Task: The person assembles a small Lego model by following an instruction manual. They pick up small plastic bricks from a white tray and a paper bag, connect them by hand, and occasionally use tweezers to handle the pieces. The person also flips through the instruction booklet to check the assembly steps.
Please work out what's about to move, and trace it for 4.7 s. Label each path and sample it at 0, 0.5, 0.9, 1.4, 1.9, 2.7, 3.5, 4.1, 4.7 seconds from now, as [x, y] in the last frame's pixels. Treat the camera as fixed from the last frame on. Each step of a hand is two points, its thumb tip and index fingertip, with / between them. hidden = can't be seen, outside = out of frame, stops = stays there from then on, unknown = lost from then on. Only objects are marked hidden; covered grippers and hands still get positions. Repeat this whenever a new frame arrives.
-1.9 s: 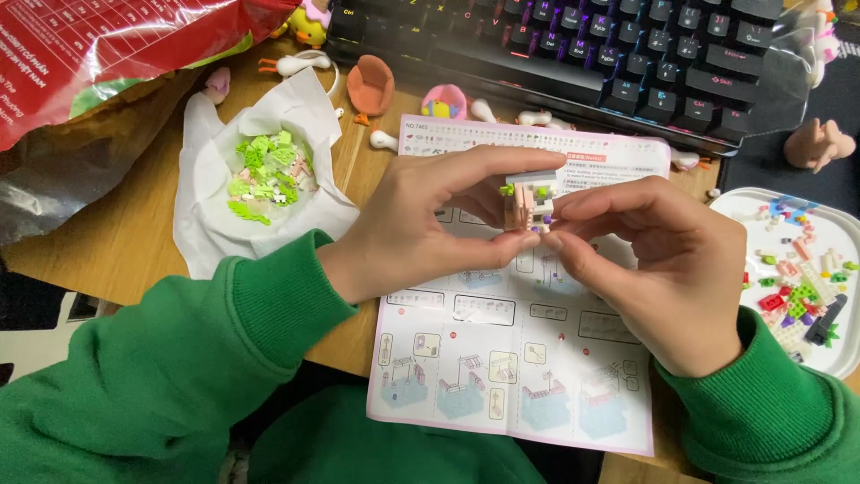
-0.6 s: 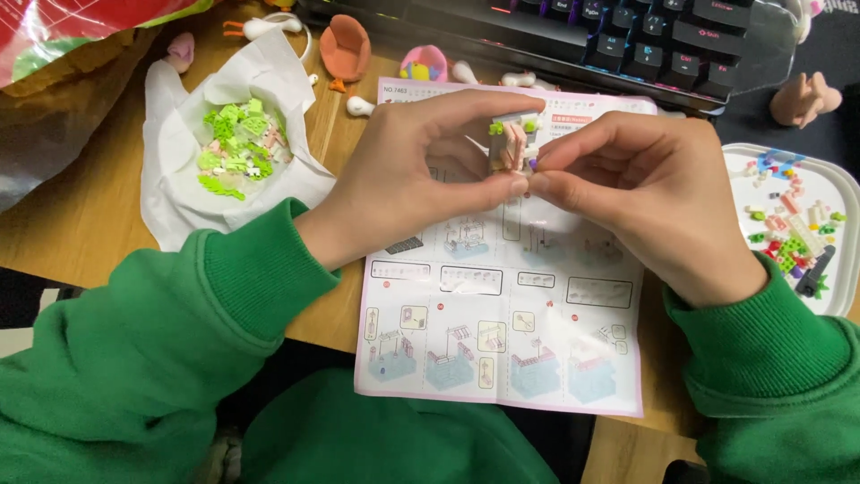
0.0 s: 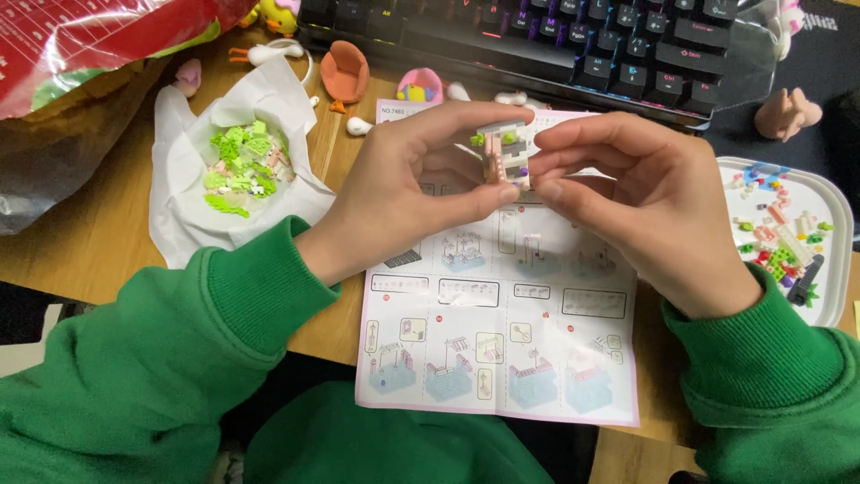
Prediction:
small Lego model: [505, 156] [503, 171] [500, 167] [454, 126] [435, 127] [442, 136] [503, 213] [512, 238] [523, 227]
left hand: [515, 195]/[527, 114] [513, 215]/[523, 143] [511, 207]/[521, 137] [479, 159]/[463, 92] [457, 122]/[466, 84] [475, 168]/[486, 110] [510, 251]/[528, 180] [509, 285]/[533, 196] [506, 264]/[515, 191]
right hand: [540, 188]/[539, 146] [527, 200]/[538, 178] [533, 194]/[537, 174] unknown

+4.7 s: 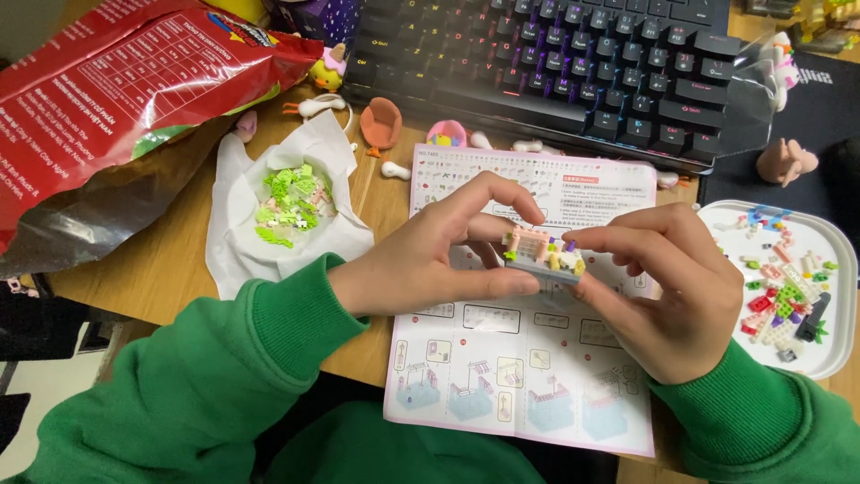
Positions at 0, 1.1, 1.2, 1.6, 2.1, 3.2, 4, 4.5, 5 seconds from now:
small Lego model: [543, 255] [524, 222] [529, 215] stops
left hand: [529, 287]/[536, 224] [499, 250]/[514, 204] [498, 253]/[513, 199] [479, 232]/[503, 191] [425, 349]/[431, 310] [415, 325]/[405, 297] [410, 329]/[406, 285] [414, 318]/[395, 280] [409, 294]/[395, 273]
right hand: [570, 267]/[579, 234] [543, 247]/[556, 207] [539, 251]/[554, 203] [734, 207]/[739, 198] [555, 399]/[575, 324] [568, 343]/[607, 281] [655, 353]/[673, 316] [761, 354]/[778, 354] [853, 331]/[856, 319]

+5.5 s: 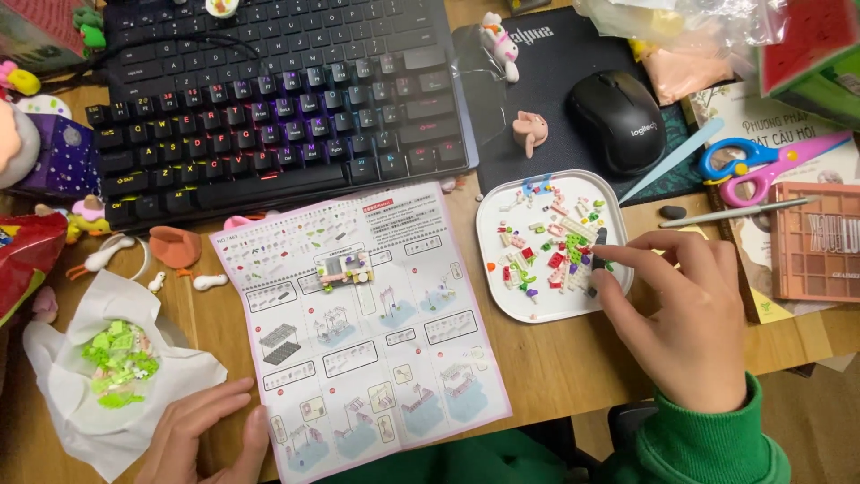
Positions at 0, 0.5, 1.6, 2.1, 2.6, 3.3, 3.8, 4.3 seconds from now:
white paper container of green and pink bricks: [118, 364] [118, 364] [126, 365] [120, 371] [125, 371] [125, 372] [127, 379] [136, 370]
left hand: [259, 401]/[243, 394] [250, 425]/[239, 422] [145, 419]/[24, 393] [137, 421]/[9, 396] [145, 420]/[13, 393] [150, 417]/[16, 392] [152, 417]/[24, 390] [159, 413]/[26, 392]
right hand: [602, 270]/[600, 247] [542, 293]/[537, 277] [146, 381]/[101, 382] [150, 375]/[137, 378] [130, 397]/[132, 382] [126, 378]/[147, 381] [149, 390]/[155, 386] [162, 384]/[177, 344]

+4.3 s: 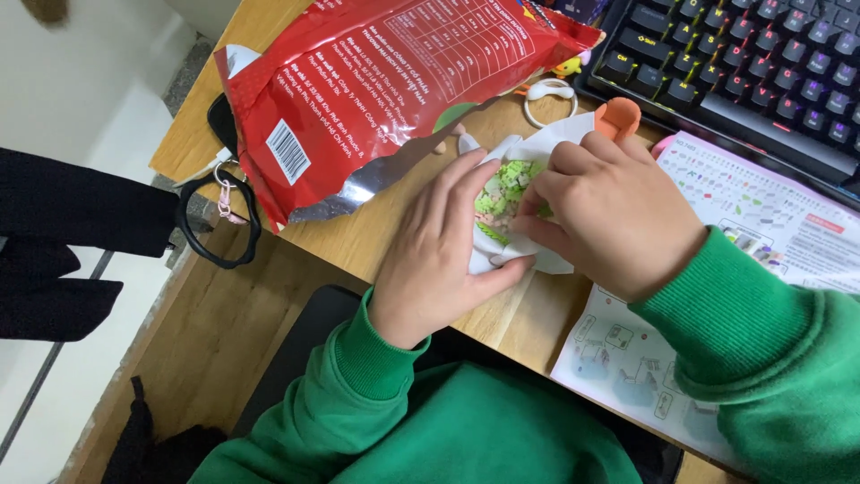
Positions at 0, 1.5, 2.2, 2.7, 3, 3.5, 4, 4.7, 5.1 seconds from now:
white paper container of green and pink bricks: [509, 204] [542, 207] [544, 210] [528, 206] [530, 202] [514, 199] [519, 199] [527, 204] [530, 227]
left hand: [525, 255]/[495, 165] [541, 258]/[516, 169] [522, 260]/[507, 166] [498, 252]/[488, 161] [495, 248]/[491, 156] [483, 249]/[475, 152] [485, 246]/[481, 156] [494, 242]/[482, 155] [507, 263]/[482, 173]
right hand: [514, 229]/[540, 206] [726, 358]/[734, 344] outside outside outside outside outside outside outside

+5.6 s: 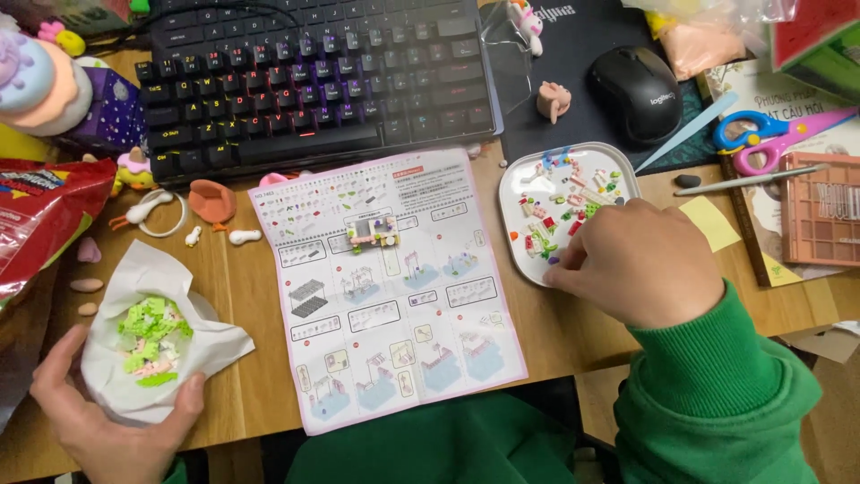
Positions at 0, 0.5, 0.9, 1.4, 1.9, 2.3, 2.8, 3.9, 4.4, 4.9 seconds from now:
tiny pale pink brick: hidden hidden hidden [593, 259] [478, 267] [382, 274] [409, 256] hidden hidden hidden
right hand: [550, 274]/[570, 285] [578, 268]/[607, 282] [573, 278]/[595, 282] [602, 258]/[612, 266] [472, 274]/[484, 270] [393, 276]/[393, 268] [419, 257]/[422, 251] [672, 242]/[659, 228] [671, 260]/[659, 247] [627, 277]/[633, 271]

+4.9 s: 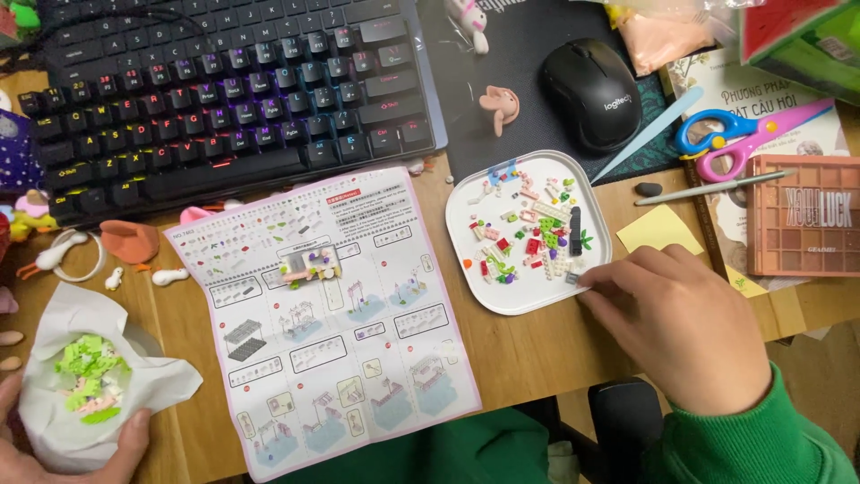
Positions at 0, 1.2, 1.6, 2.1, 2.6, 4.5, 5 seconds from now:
light blue tweezers: [648, 134] [728, 189] [668, 298] [654, 295] [650, 297] hidden hidden
white paper container of green and pink bricks: [94, 379] [94, 379] [93, 379] [95, 380] [94, 380] [80, 389] [76, 388]
left hand: [140, 414]/[20, 374] [141, 413]/[15, 381] [147, 414]/[33, 371] [145, 415]/[26, 377] [143, 413]/[19, 381] [140, 416]/[2, 396] [137, 412]/[0, 393]
right hand: [588, 295]/[594, 287] [667, 214]/[680, 199] [613, 294]/[630, 281] [618, 292]/[619, 287] [613, 295]/[620, 289] unknown

